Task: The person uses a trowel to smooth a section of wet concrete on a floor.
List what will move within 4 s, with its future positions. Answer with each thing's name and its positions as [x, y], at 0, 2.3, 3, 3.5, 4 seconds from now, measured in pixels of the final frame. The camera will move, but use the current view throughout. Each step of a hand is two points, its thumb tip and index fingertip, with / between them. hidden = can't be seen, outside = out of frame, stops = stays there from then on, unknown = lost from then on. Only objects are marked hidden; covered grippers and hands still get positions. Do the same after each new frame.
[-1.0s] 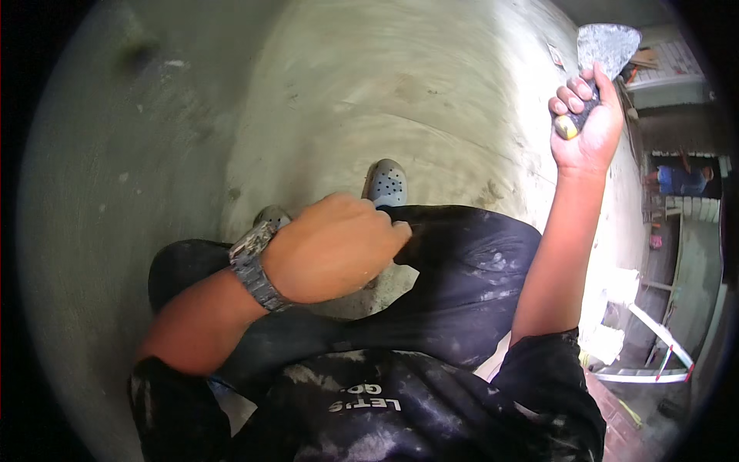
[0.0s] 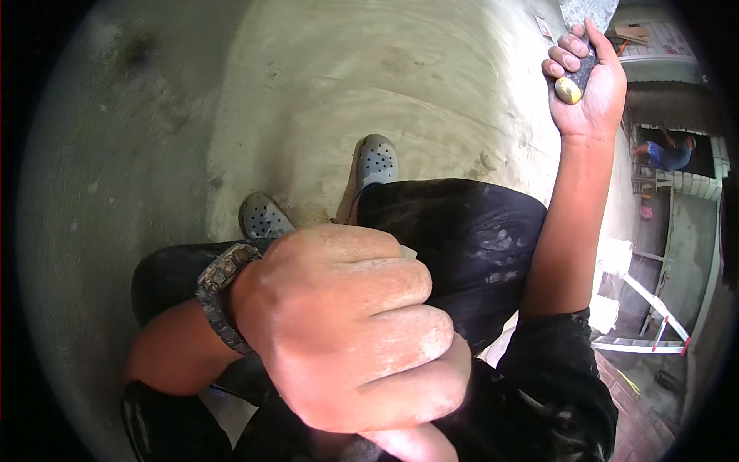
pointed steel trowel with black and yellow handle: [583, 35] [565, 67] [592, 64] [593, 60] [467, 16]
right hand: [589, 26]/[580, 31] [601, 34]/[585, 34] [603, 44]/[593, 48] [598, 44]/[584, 48] [479, 20]/[492, 40]

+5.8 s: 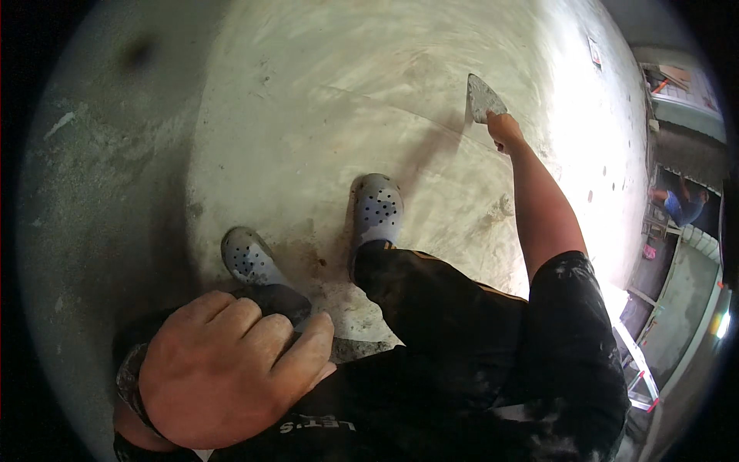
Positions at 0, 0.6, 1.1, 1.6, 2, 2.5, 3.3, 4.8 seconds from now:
pointed steel trowel with black and yellow handle: [487, 107] [446, 88] [403, 110] [450, 87] [476, 89] [449, 94] [458, 96] [385, 116]
left hand: [314, 381]/[307, 335] [309, 371]/[302, 324] [310, 382]/[303, 334] [297, 372]/[289, 320] [298, 357]/[292, 305] [307, 346]/[298, 292] [305, 339]/[294, 289] [296, 399]/[294, 356]
right hand: [484, 107]/[488, 128] [455, 107]/[458, 115] [422, 122]/[425, 126] [454, 106]/[461, 113] [474, 104]/[477, 116] [454, 108]/[461, 118] [457, 108]/[466, 121] [410, 129]/[415, 132]

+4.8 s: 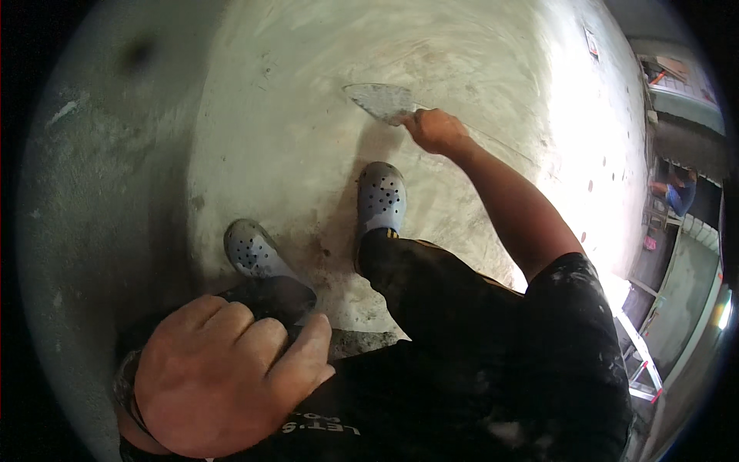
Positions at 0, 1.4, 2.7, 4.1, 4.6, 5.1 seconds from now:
pointed steel trowel with black and yellow handle: [393, 106] [437, 111] [450, 117] [510, 122] [402, 124] [480, 133]
left hand: [309, 385]/[309, 338] [319, 361]/[313, 310] [330, 378]/[329, 331] [315, 378]/[309, 329] [326, 354]/[317, 300] [315, 377]/[315, 326]
right hand: [417, 119]/[423, 123] [452, 124]/[459, 136] [467, 135]/[468, 148] [502, 139]/[503, 153] [415, 144]/[413, 148] [472, 164]/[478, 162]

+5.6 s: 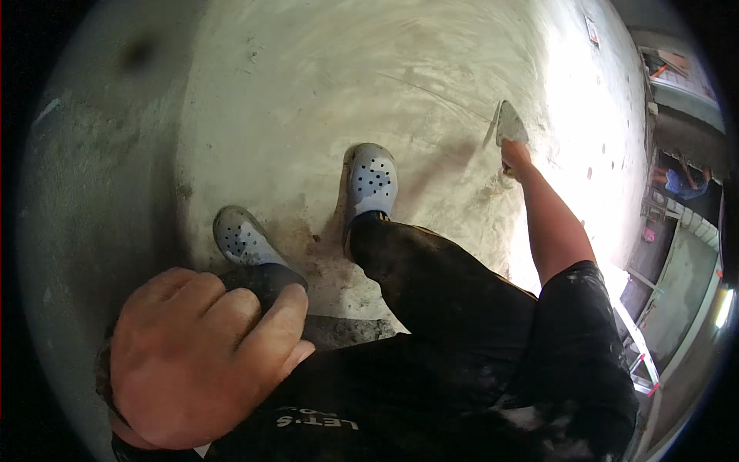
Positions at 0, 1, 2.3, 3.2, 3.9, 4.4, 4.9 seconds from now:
pointed steel trowel with black and yellow handle: [512, 131] [411, 98] [428, 82] [697, 255] [674, 279] [643, 258] [654, 247]
left hand: [295, 361]/[279, 302] [287, 354]/[276, 297] [302, 335]/[293, 276] [458, 314]/[453, 272] [677, 290]/[696, 232] [520, 155]/outside [526, 176]/outside
right hand: [489, 143]/[491, 148] [427, 111]/[436, 129] [436, 100]/[444, 110] [696, 265]/[679, 251] [676, 287]/[669, 275] [650, 263]/[645, 269] [660, 253]/[653, 261]

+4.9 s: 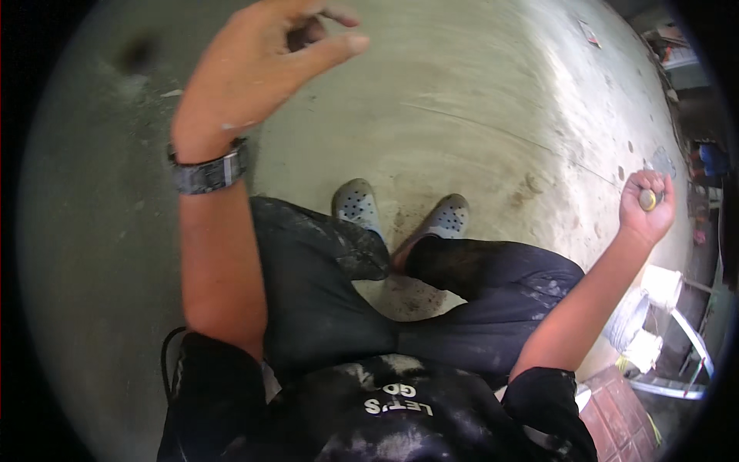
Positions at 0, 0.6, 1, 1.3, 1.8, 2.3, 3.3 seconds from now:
pointed steel trowel with black and yellow handle: [657, 173] [648, 194] [646, 190] [644, 188] [633, 183] [644, 188] [643, 190]
left hand: [366, 47]/[356, 26] [415, 60]/[408, 37] outside outside [165, 22]/outside [200, 26]/[213, 11] [487, 358]/[524, 314]
right hand: [665, 177]/[662, 186] [655, 196]/[652, 200] [654, 192]/[651, 192] [653, 189]/[649, 190] [649, 183]/[643, 189] stops

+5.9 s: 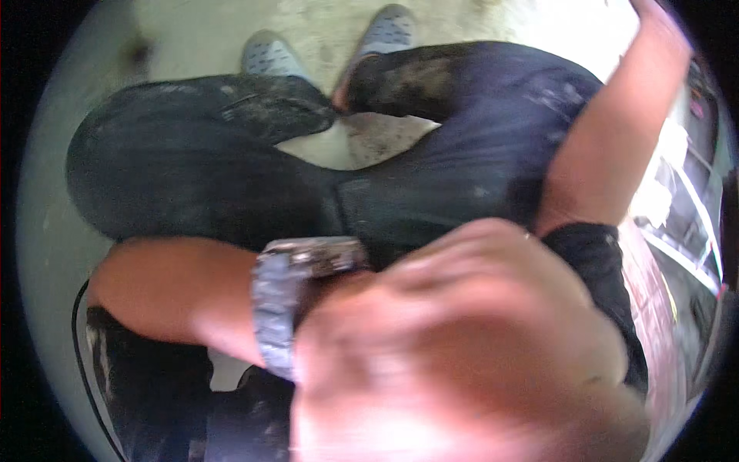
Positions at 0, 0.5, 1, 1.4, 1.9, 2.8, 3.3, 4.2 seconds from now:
left hand: [363, 405]/[354, 380] [464, 423]/[473, 382] [567, 202]/[556, 158] [476, 50]/[454, 19] [371, 4]/outside outside outside outside

